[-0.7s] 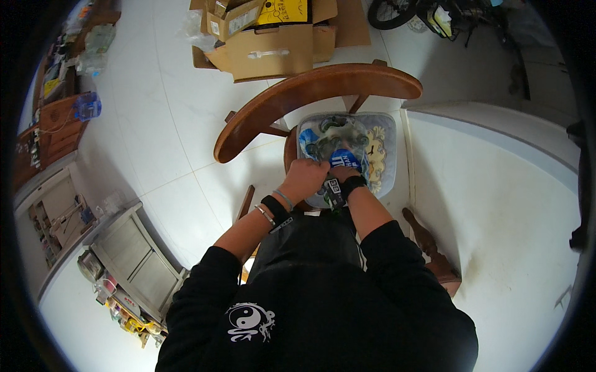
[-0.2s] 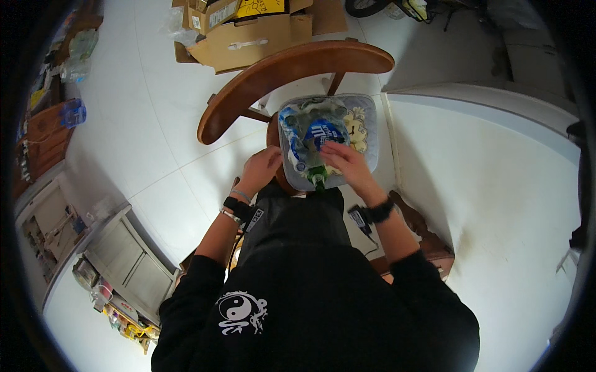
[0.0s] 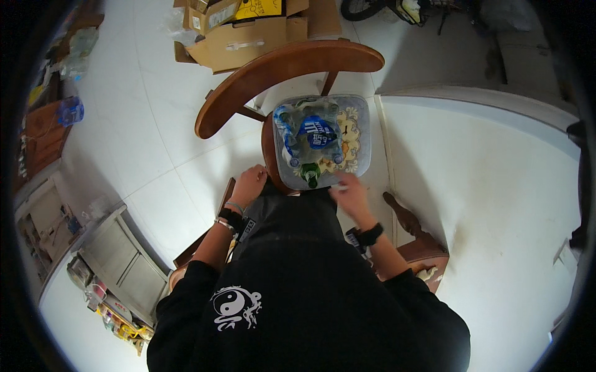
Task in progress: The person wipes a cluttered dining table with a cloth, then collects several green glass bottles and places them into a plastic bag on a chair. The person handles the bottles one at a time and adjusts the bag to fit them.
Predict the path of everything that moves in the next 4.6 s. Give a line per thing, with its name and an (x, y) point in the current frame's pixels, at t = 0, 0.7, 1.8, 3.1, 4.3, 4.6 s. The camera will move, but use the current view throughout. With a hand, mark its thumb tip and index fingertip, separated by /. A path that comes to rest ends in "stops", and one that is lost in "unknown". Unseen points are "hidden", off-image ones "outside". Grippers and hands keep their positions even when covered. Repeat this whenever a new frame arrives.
green glass bottle: (310, 173) (363, 201) (319, 145) (315, 141) (313, 136) hidden
clear plastic bag with blue labels: (309, 132) (309, 131) (303, 127) (313, 123) (302, 123) (308, 119)
left hand: (265, 174)/(265, 171) (302, 162)/(299, 147) (300, 164)/(294, 151) (303, 125)/(292, 114) (294, 137)/(278, 120) (305, 129)/(293, 107)
right hand: (334, 187)/(337, 169) (384, 216)/(387, 201) (336, 150)/(338, 140) (319, 148)/(326, 150) (316, 147)/(323, 143) (314, 137)/(311, 137)

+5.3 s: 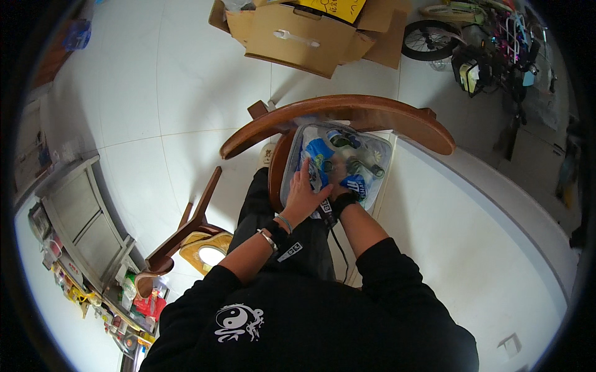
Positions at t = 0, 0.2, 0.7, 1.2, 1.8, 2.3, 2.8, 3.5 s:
green glass bottle: hidden hidden hidden (337, 202) (338, 180) (335, 183) (330, 184) (341, 194)
left hand: (327, 186)/(305, 155) (328, 189)/(306, 158) (327, 191)/(306, 161) (337, 188)/(310, 157) (324, 189)/(317, 184) (326, 191)/(321, 190) (315, 188)/(311, 184) (326, 183)/(312, 168)
right hand: (318, 159)/(318, 156) (314, 163)/(320, 155) (315, 156)/(320, 145) (330, 180)/(329, 161) (341, 186)/(348, 188) (333, 186)/(338, 195) (327, 186)/(324, 186) (323, 212)/(323, 204)

